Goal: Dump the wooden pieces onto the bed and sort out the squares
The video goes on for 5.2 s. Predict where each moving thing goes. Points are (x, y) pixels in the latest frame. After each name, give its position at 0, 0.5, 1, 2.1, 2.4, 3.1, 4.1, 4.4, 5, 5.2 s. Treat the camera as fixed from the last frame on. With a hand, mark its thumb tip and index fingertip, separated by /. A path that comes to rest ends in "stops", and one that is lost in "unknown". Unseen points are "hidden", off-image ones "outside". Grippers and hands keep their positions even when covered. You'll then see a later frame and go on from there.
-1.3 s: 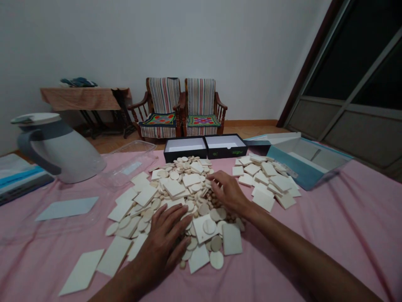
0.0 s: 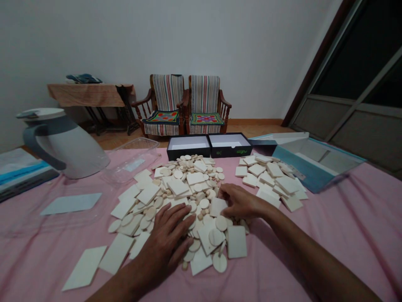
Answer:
pale wooden square: (218, 207) (253, 168) hidden hidden hidden hidden hidden hidden hidden hidden
pale wooden square: (209, 235) (209, 235) (209, 235) (219, 254) (215, 236) hidden hidden hidden hidden hidden
pale wooden square: (178, 186) (178, 186) (178, 186) (178, 186) (178, 186) (178, 186) (178, 186) (178, 186) (180, 191) (197, 179)
left hand: (186, 236)/(195, 220) (186, 236)/(195, 220) (187, 235)/(196, 219) (186, 236)/(196, 220) (187, 236)/(196, 220) (186, 237)/(194, 220) (186, 236)/(194, 219) (184, 233)/(192, 217) (172, 221)/(177, 213) (172, 221)/(177, 212)
right hand: (227, 214)/(223, 202) (255, 162)/(254, 162) (247, 249)/(240, 227) (230, 269)/(213, 241) (220, 254)/(210, 229) (245, 177)/(244, 168) (261, 167)/(264, 158) (228, 181)/(224, 174) (179, 201)/(174, 182) (197, 191)/(193, 171)

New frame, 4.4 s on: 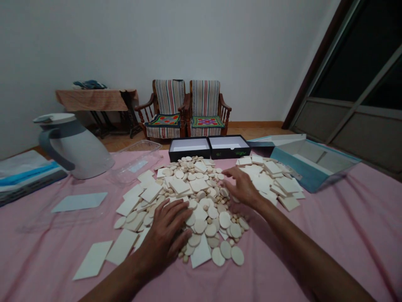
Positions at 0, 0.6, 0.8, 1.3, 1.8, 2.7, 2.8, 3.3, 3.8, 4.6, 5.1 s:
pale wooden square: (180, 185) (181, 189) (197, 178) hidden hidden hidden hidden hidden hidden hidden hidden
left hand: (185, 229)/(192, 213) (174, 216)/(178, 209) (174, 217)/(178, 209) (174, 216)/(178, 208) (175, 216)/(179, 209) (174, 217)/(179, 207) stops
right hand: (226, 180)/(223, 174) (181, 199)/(175, 181) (197, 189)/(194, 170) (232, 175)/(229, 165) (207, 194)/(201, 181) (226, 168)/(222, 159) (206, 184)/(200, 175) (193, 194)/(187, 191) (272, 162)/(273, 161) (235, 182)/(229, 172) (265, 160)/(271, 153)

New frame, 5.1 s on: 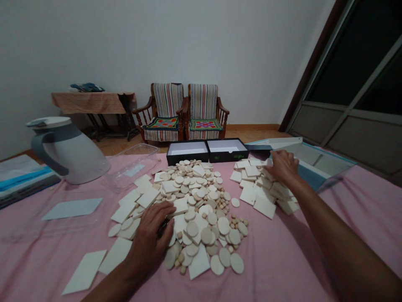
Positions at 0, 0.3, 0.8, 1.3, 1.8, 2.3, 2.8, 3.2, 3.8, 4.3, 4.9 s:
pale wooden square: (180, 206) (180, 206) (180, 206) (180, 206) (182, 205) (263, 170) hidden hidden hidden hidden hidden
left hand: (172, 221)/(175, 211) (171, 221)/(175, 211) (171, 220)/(175, 211) (168, 220)/(171, 207) (169, 220)/(170, 204) (169, 220)/(170, 204) (168, 220)/(169, 207) (168, 221)/(169, 208) (168, 221)/(170, 207) (162, 219)/(167, 208) (164, 220)/(168, 208)
right hand: (264, 164)/(269, 156) (290, 163)/(289, 161) (306, 168)/(305, 168) (211, 197)/(206, 193) (183, 213)/(183, 196) (261, 171)/(268, 169) (220, 179)/(218, 174) (199, 176)/(200, 171) (253, 162)/(257, 156) (180, 244)/(174, 220) (184, 205)/(182, 205)

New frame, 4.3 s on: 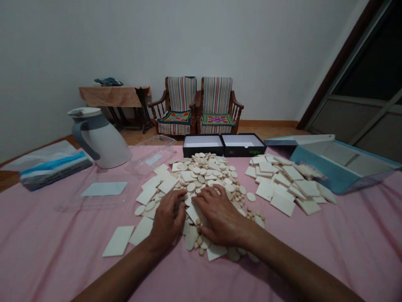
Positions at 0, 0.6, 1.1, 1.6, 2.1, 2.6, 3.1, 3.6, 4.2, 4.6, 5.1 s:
pale wooden square: (193, 214) (198, 212) (196, 216) (196, 216) (196, 218) (196, 220) (251, 160) hidden hidden hidden hidden
pale wooden square: hidden hidden hidden hidden (217, 221) (217, 221) (217, 221) (219, 221) (217, 214) (246, 175) hidden
right hand: (200, 227)/(193, 205) (203, 193)/(201, 193) (200, 227)/(196, 206) (197, 204)/(197, 204) (208, 202)/(206, 196) (200, 221)/(197, 208) (257, 158)/(255, 157) (222, 215)/(221, 201) (216, 219)/(210, 210) (249, 172)/(248, 169) (224, 267)/(209, 241)

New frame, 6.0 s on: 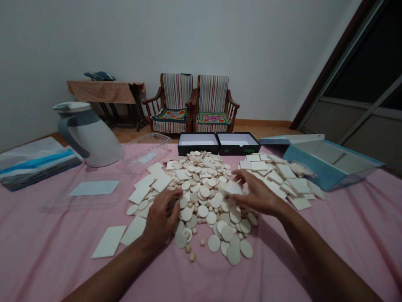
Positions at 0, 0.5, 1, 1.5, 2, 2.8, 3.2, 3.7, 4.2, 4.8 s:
pale wooden square: (182, 174) (182, 174) (180, 174) (243, 161) hidden hidden hidden hidden hidden hidden
pale wooden square: hidden hidden hidden (161, 184) (161, 184) (161, 184) (161, 184) (161, 184) (160, 186) (188, 176)
left hand: (178, 202)/(181, 195) (177, 202)/(180, 194) (175, 202)/(180, 195) (176, 201)/(179, 194) (176, 201)/(179, 194) (175, 202)/(180, 197) (176, 202)/(181, 197) (154, 194)/(151, 176) (157, 194)/(151, 182) (178, 185)/(173, 173)
right hand: (234, 196)/(233, 176) (218, 184)/(215, 175) (183, 182)/(175, 171) (242, 167)/(242, 157) (223, 171)/(219, 164) (233, 161)/(238, 154) (234, 164)/(234, 160) (200, 187)/(196, 182) (161, 195)/(155, 184) (188, 184)/(185, 172)

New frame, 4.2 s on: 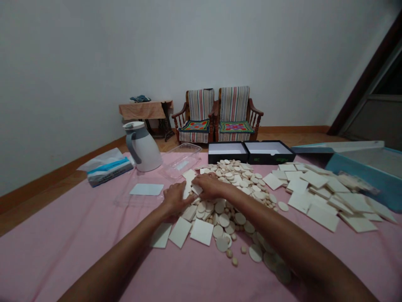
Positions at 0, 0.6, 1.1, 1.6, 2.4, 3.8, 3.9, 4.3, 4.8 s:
pale wooden square: (197, 189) (222, 181) hidden hidden hidden hidden hidden hidden hidden
left hand: (194, 196)/(188, 185) (212, 189)/(208, 178) (206, 172)/(204, 166) unknown
right hand: (200, 196)/(194, 187) (224, 189)/(219, 177) (236, 177)/(231, 167) (193, 175)/(198, 168) (203, 177)/(203, 176) (257, 180)/(255, 182) (260, 183)/(257, 186) (264, 188)/(261, 191) (264, 187)/(260, 189)

